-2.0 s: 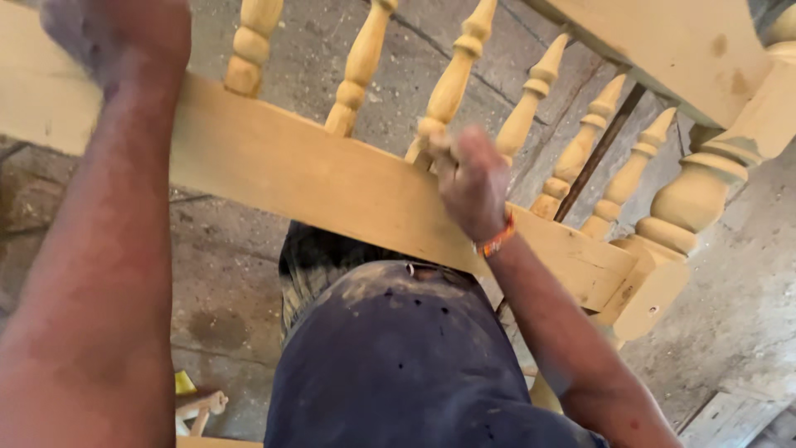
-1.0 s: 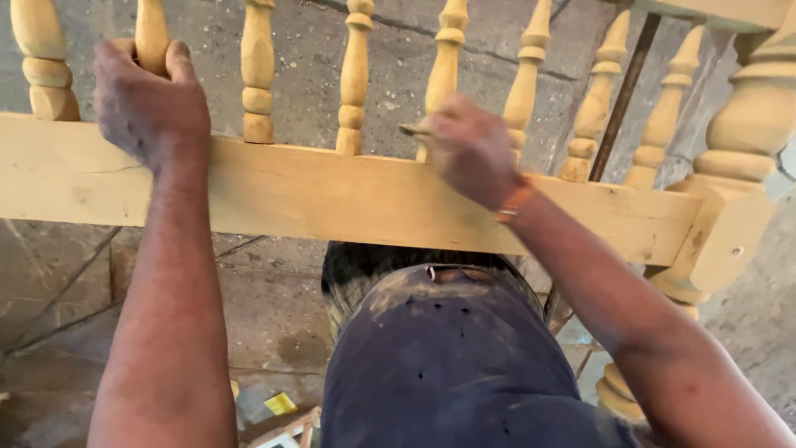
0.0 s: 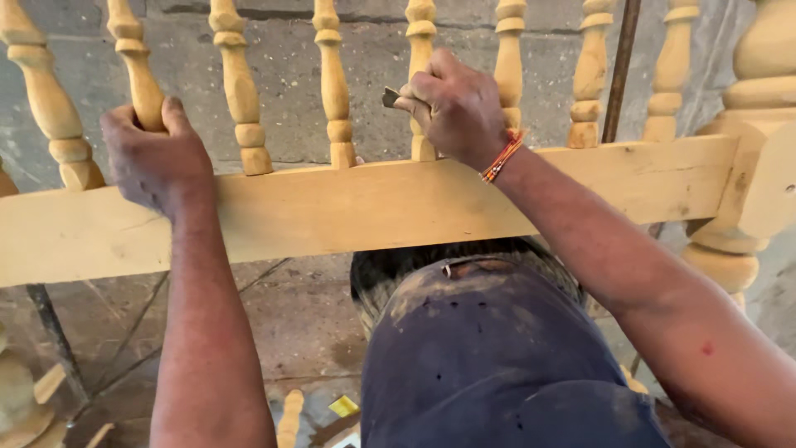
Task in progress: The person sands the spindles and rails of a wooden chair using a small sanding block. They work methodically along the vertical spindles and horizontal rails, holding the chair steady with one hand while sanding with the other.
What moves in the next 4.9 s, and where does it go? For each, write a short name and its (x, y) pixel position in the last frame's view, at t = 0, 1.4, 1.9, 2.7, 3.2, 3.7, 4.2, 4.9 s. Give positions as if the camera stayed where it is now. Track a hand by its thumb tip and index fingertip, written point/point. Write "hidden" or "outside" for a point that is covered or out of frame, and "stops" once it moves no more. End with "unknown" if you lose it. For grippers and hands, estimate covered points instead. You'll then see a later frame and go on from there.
small folded piece of sandpaper: (396, 98) (437, 65) (460, 32) hidden hidden (438, 71) (450, 82) (466, 97)
left hand: (169, 105)/(139, 117) (167, 90)/(126, 91) (171, 94)/(125, 91) (206, 134)/(168, 134) (208, 130)/(169, 126) (208, 137)/(170, 131) (211, 132)/(170, 130) (204, 138)/(165, 134)
right hand: (406, 112)/(419, 103) (435, 42)/(453, 58) (455, 37)/(462, 58) (435, 74)/(452, 37) (394, 85)/(443, 39) (390, 104)/(451, 40) (425, 103)/(461, 55) (456, 105)/(464, 109)

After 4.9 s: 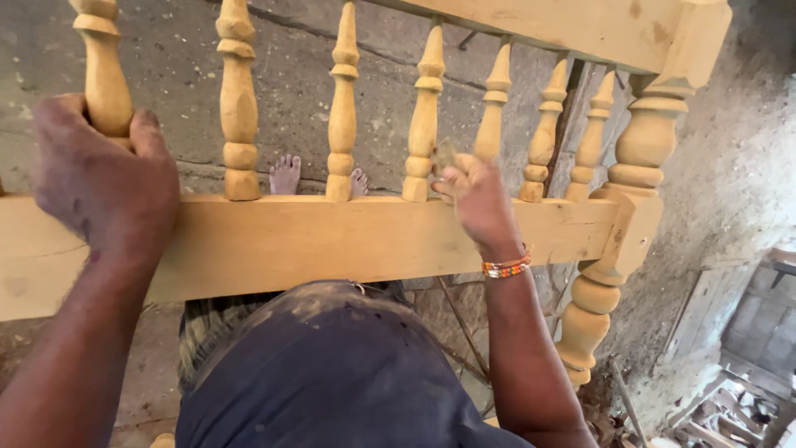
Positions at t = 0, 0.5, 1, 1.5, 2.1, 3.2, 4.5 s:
small folded piece of sandpaper: (445, 157) (446, 135) (425, 168) (426, 175) (388, 175) hidden (412, 142)
left hand: (136, 136)/(80, 124) (124, 132)/(70, 116) (124, 125)/(69, 113) (129, 121)/(62, 106) (386, 192)/(376, 170) (445, 120)/(440, 125) (407, 152)/(399, 143)
right hand: (435, 163)/(440, 167) (448, 162)/(445, 137) (432, 176)/(423, 141) (443, 188)/(433, 157) (388, 203)/(414, 165) (527, 173)/(531, 169) (520, 179)/(527, 175)

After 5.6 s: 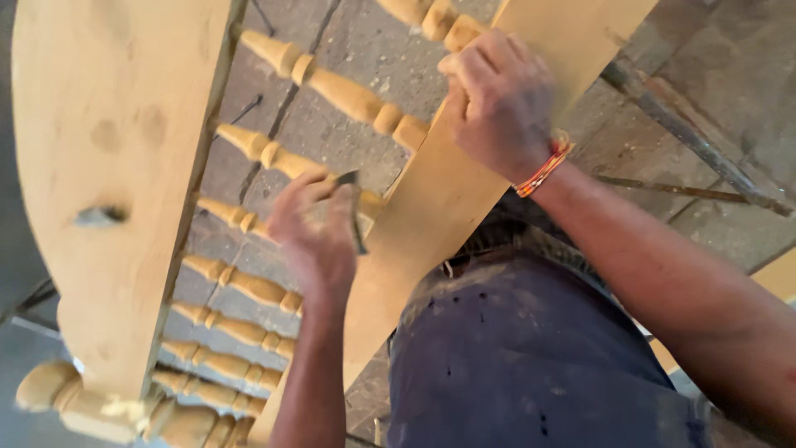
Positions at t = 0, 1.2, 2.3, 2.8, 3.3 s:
small folded piece of sandpaper: (352, 205) (332, 229) (345, 178) (314, 210) (364, 139)
left hand: (353, 192)/(342, 193) (343, 227)/(333, 229) (357, 188)/(344, 190) (310, 199)/(321, 194) (281, 199)/(270, 189)
right hand: (458, 83)/(455, 77) (451, 81)/(445, 77) (453, 78)/(450, 68) (333, 249)/(306, 201) (384, 165)/(365, 132)

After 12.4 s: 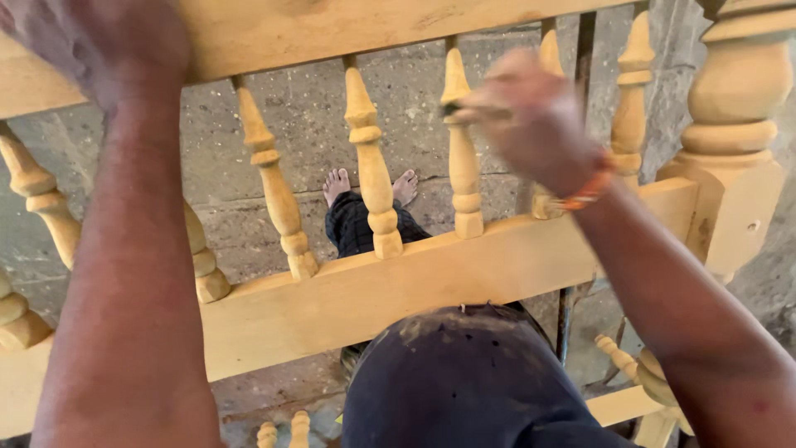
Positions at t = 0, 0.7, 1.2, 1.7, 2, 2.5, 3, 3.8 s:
small folded piece of sandpaper: (455, 109) (467, 87) (464, 97) (460, 109) (431, 51) (428, 32) (426, 13) (399, 2)
right hand: (456, 94)/(475, 99) (474, 94)/(481, 97) (443, 106)/(443, 123) (444, 187)/(459, 149) (538, 167)/(547, 148) (597, 152)/(599, 145) (584, 153)/(582, 146) (582, 148)/(577, 144)

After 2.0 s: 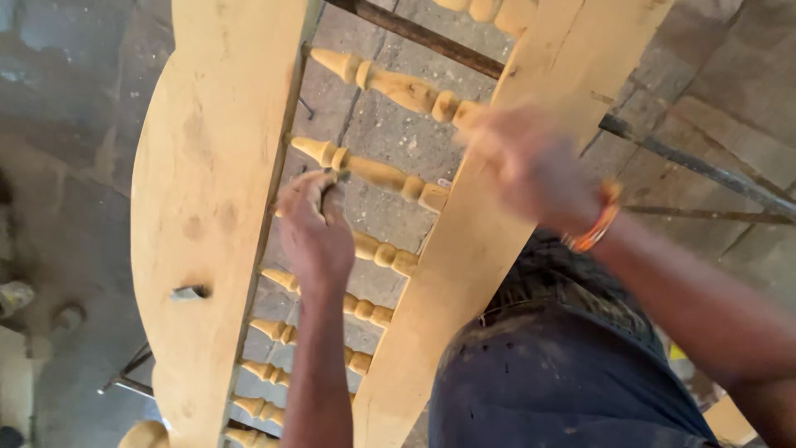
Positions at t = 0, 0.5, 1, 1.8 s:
small folded piece of sandpaper: (336, 178) (328, 167) (321, 157) (309, 167)
left hand: (330, 182)/(325, 172) (332, 128)/(333, 129) (336, 151)/(328, 150) (321, 162)/(293, 163)
right hand: (479, 154)/(465, 138) (543, 56)/(532, 55) (543, 62)/(531, 62) (530, 67)/(519, 72)

